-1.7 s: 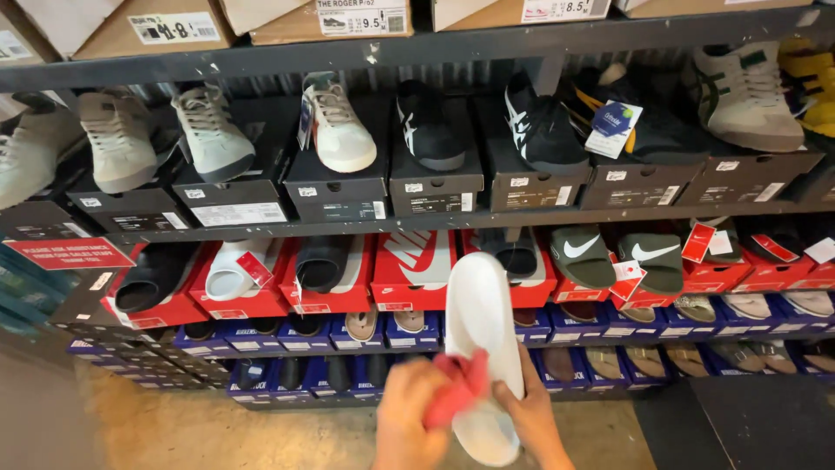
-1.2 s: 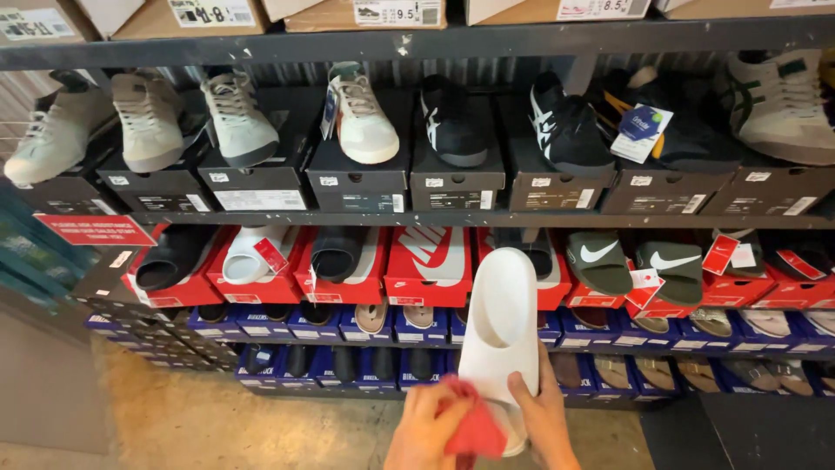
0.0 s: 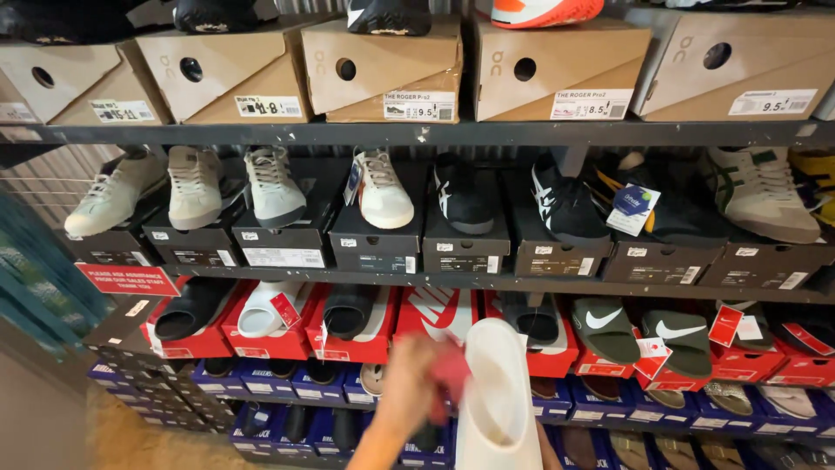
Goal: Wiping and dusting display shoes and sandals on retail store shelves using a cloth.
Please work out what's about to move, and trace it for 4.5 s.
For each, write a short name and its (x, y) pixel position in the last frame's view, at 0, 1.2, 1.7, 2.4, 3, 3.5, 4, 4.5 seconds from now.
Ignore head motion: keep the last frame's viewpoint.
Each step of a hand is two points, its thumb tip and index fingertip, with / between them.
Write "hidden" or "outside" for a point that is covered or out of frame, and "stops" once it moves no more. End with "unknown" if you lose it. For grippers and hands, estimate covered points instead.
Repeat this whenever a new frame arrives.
white slide sandal: (497, 424) hidden (484, 412) (439, 328) (435, 314) (444, 315) stops
black slide sandal: (532, 317) (532, 317) (532, 317) (532, 317) (532, 317) (532, 317) (536, 329) (534, 338)
red cloth: (450, 375) (482, 394) (449, 464) (431, 401) (430, 366) (472, 379) (516, 379) (507, 384)
left hand: (443, 372)/(452, 351) (471, 397)/(491, 386) (448, 457)/(438, 466) (426, 378)/(435, 385) (426, 340)/(429, 348) (463, 358)/(467, 362) (504, 361)/(512, 362) (499, 364)/(505, 364)

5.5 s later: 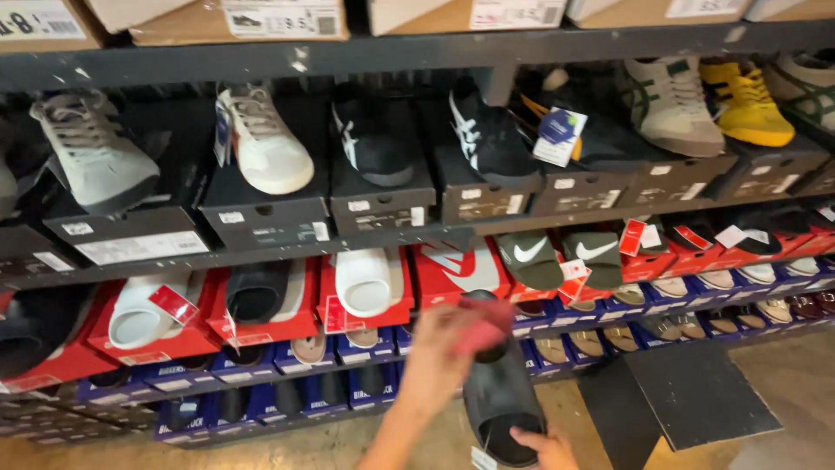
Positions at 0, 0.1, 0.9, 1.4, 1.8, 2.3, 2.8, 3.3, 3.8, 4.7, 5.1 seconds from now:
black slide sandal: (500, 385) (508, 389) (527, 372) (556, 371) (579, 368) (587, 358) (568, 390) (546, 392) (563, 390) (579, 393) (572, 381)
red cloth: (483, 325) (538, 352) (616, 403) (639, 445) (570, 392) (588, 402) (588, 362) (593, 369) (576, 360) (570, 370) (654, 381)
left hand: (461, 351)/(474, 318) (510, 363)/(529, 340) (609, 425)/(626, 395) (619, 452)/(629, 438) (560, 409)/(563, 391) (566, 421)/(574, 386) (559, 367)/(583, 326) (563, 372)/(577, 353) (540, 352)/(579, 334) (540, 360)/(547, 346) (618, 399)/(646, 377)
right hand: (519, 434)/(522, 414) (520, 438)/(521, 405) (555, 446)/(554, 399) (577, 425)/(572, 387) (581, 435)/(580, 375) (592, 436)/(582, 376) (579, 445)/(575, 383) (564, 442)/(564, 376) (579, 442)/(575, 373) (583, 444)/(584, 376) (585, 451)/(568, 382)

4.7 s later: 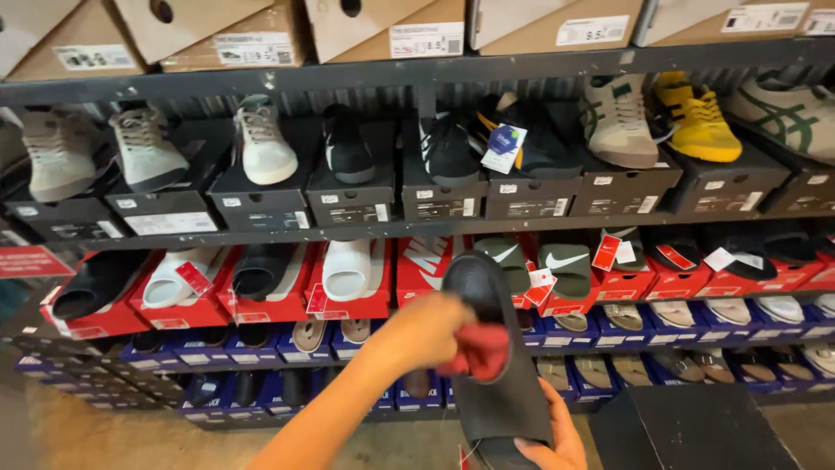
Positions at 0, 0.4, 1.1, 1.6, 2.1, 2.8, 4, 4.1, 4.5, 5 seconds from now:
black slide sandal: (498, 381) (499, 375) (543, 369) (543, 360) (535, 353) (496, 352) (472, 324) (474, 326) (474, 329) (479, 346)
red cloth: (478, 350) (525, 351) (513, 439) (502, 429) (514, 437) (499, 444) (482, 416) (481, 417) (473, 407) (441, 369)
left hand: (450, 337)/(461, 328) (494, 365)/(518, 346) (502, 444)/(515, 432) (488, 444)/(500, 424) (493, 447)/(512, 414) (486, 461)/(500, 425) (477, 438)/(486, 409) (472, 438)/(482, 410) (453, 428)/(461, 406) (428, 370)/(430, 350)
right hand: (520, 446)/(531, 382) (525, 456)/(521, 390) (565, 407)/(541, 390) (542, 404)/(556, 366) (536, 399)/(549, 362) (513, 391)/(512, 362) (494, 358)/(489, 324) (495, 359)/(489, 325) (497, 360)/(490, 333) (506, 373)/(491, 357)

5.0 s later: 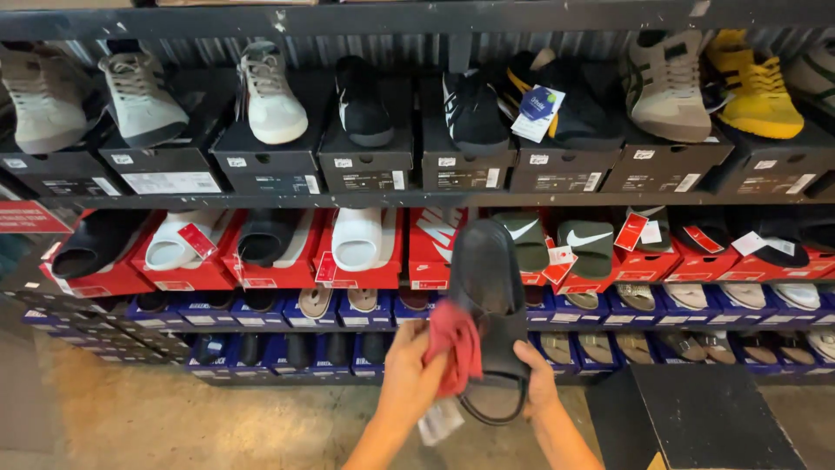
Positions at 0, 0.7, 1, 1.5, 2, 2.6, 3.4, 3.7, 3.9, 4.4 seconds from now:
black slide sandal: (489, 321) (464, 309) (461, 284) (452, 271) (471, 298) (582, 346) (614, 433) (617, 439) (617, 448) (608, 441)
red cloth: (455, 346) (435, 301) (435, 291) (446, 241) (467, 270) (572, 339) (596, 436) (598, 438) (597, 440) (590, 440)
left hand: (442, 346)/(445, 326) (424, 303)/(425, 294) (421, 288)/(420, 273) (437, 239)/(430, 228) (456, 271)/(456, 254) (555, 333)/(574, 302) (574, 422)/(613, 397) (579, 422)/(614, 395) (575, 417)/(615, 397) (570, 433)/(600, 394)
right hand: (516, 350)/(501, 332) (490, 323)/(474, 323) (481, 299)/(469, 299) (470, 268)/(478, 277) (469, 340)/(487, 321) (555, 394)/(585, 382) (563, 463)/(595, 466) (559, 469)/outside stops

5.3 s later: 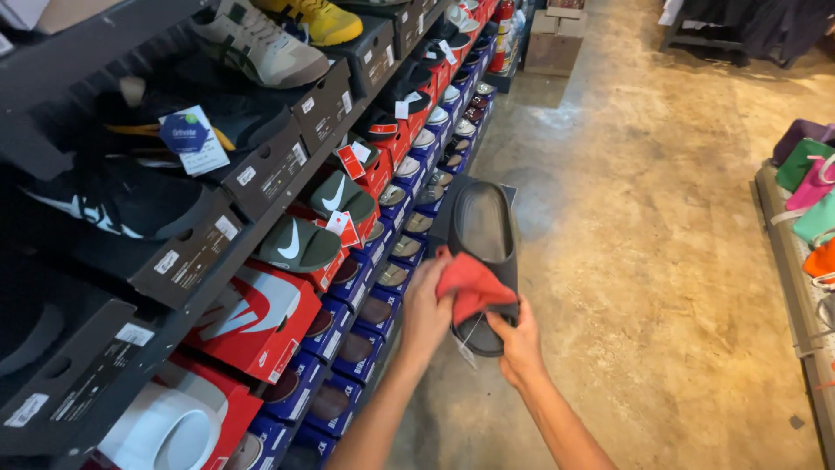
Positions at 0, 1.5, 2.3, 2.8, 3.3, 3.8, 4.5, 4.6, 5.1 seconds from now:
black slide sandal: (484, 268) (484, 249) (479, 239) (480, 214) (482, 210) (477, 212) (458, 221) stops
red cloth: (472, 285) (475, 262) (472, 253) (471, 230) (473, 232) (469, 230) (441, 219) (445, 224) (453, 260)
left hand: (449, 294)/(450, 260) (464, 265)/(453, 237) (460, 258)/(449, 230) (460, 233)/(448, 206) (458, 233)/(452, 206) (458, 238)/(445, 210) (424, 228)/(419, 197) (428, 237)/(420, 202) (424, 263)/(429, 224)
right hand: (488, 315)/(503, 290) (487, 292)/(505, 274) (485, 283)/(505, 258) (482, 261)/(503, 236) (484, 256)/(504, 230) (482, 255)/(502, 230) (470, 272)/(478, 241) stops

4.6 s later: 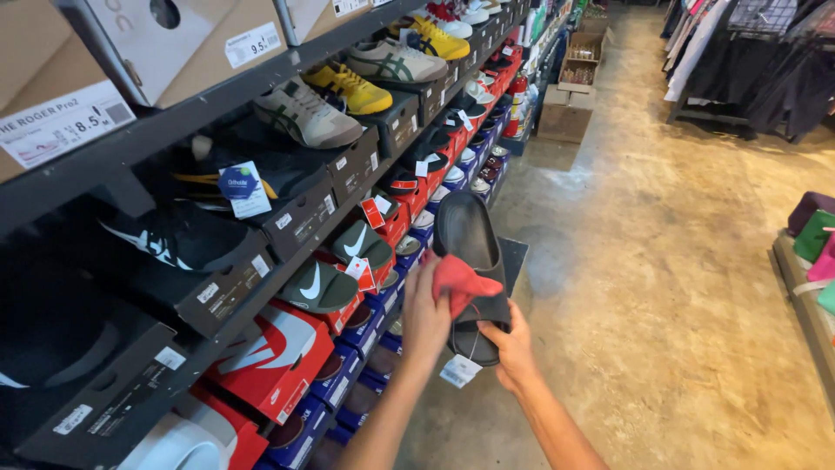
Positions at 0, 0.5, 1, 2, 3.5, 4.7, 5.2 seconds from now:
black slide sandal: (472, 277) (471, 279) (459, 278) (401, 268) (443, 250) (477, 222) (411, 288)
red cloth: (461, 282) (467, 317) (440, 288) (466, 273) (434, 197) (540, 285) (440, 335)
left hand: (444, 293)/(439, 260) (439, 317)/(446, 281) (423, 297)/(423, 260) (459, 272)/(455, 259) (432, 221)/(433, 184) (527, 284)/(532, 262) (434, 326)/(382, 309)
right hand: (481, 328)/(490, 298) (480, 329)/(491, 297) (469, 323)/(477, 295) (447, 317)/(438, 289) (474, 292)/(465, 256) (506, 256)/(501, 225) (445, 312)/(429, 295)

